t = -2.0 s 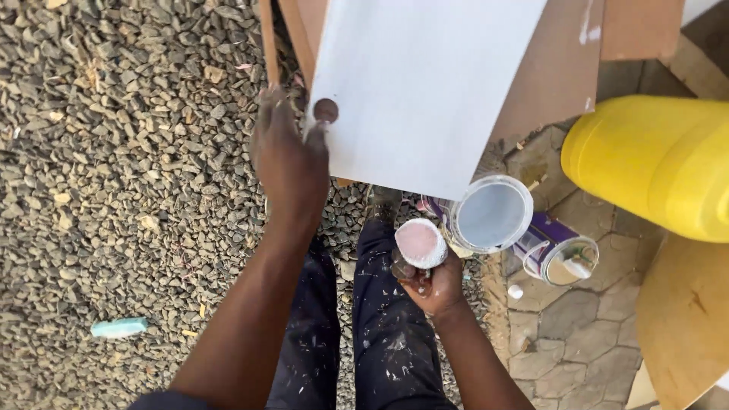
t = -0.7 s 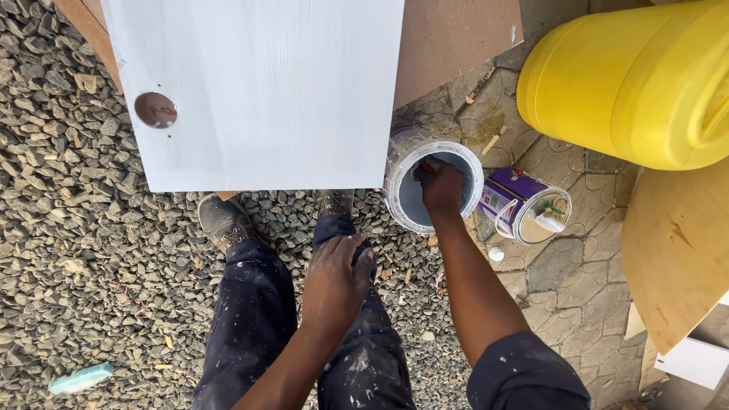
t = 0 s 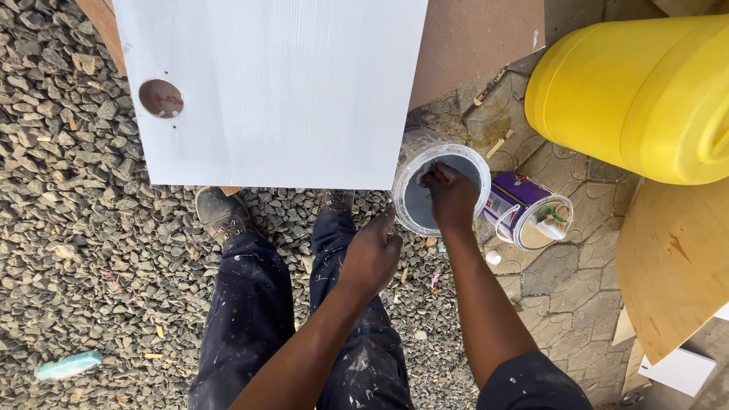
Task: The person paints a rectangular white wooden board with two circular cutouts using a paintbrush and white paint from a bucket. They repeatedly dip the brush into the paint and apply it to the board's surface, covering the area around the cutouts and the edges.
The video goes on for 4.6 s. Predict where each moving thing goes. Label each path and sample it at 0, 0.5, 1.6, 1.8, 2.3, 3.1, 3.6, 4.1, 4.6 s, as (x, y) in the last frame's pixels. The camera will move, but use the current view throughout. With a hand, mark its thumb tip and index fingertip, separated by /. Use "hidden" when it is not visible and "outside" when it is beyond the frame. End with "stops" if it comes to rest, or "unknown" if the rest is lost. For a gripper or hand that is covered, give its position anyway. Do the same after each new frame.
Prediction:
paintbrush with orange handle and white paint-covered head: (433, 177) (427, 180) (419, 200) (418, 204) (426, 201) (432, 174) (421, 194) (424, 203) (425, 214)
right hand: (424, 178)/(430, 168) (432, 175)/(429, 173) (419, 196)/(419, 193) (416, 205)/(414, 198) (434, 200)/(430, 198) (429, 172)/(429, 166) (434, 199)/(429, 190) (429, 193)/(422, 193) (427, 198)/(421, 203)

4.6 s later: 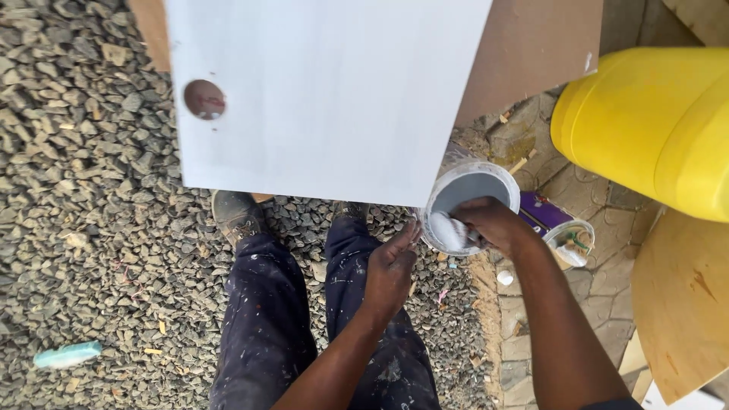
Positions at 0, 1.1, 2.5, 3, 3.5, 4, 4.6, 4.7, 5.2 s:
paintbrush with orange handle and white paint-covered head: (451, 231) outside (308, 112) outside outside (255, 48) outside outside outside
left hand: (412, 248)/(413, 217) (158, 2)/(143, 26) outside outside/(129, 8) outside outside/(97, 5) outside outside outside/(93, 8)
right hand: (455, 215)/(447, 219) outside (314, 95)/(311, 88) outside outside (265, 32)/(267, 38) outside outside outside

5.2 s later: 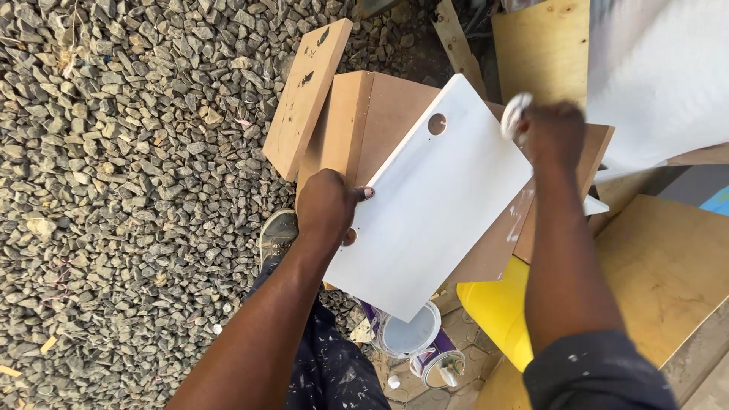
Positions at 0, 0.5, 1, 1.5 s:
paintbrush with orange handle and white paint-covered head: (518, 117) (458, 58) (384, 179) (291, 331)
left hand: (371, 200)/(352, 212) (369, 206)/(351, 217) (322, 180)/(326, 207) (291, 202)/(320, 209)
right hand: (520, 110)/(520, 115) (457, 68)/(460, 59) (384, 183)/(392, 177) (296, 330)/(294, 312)

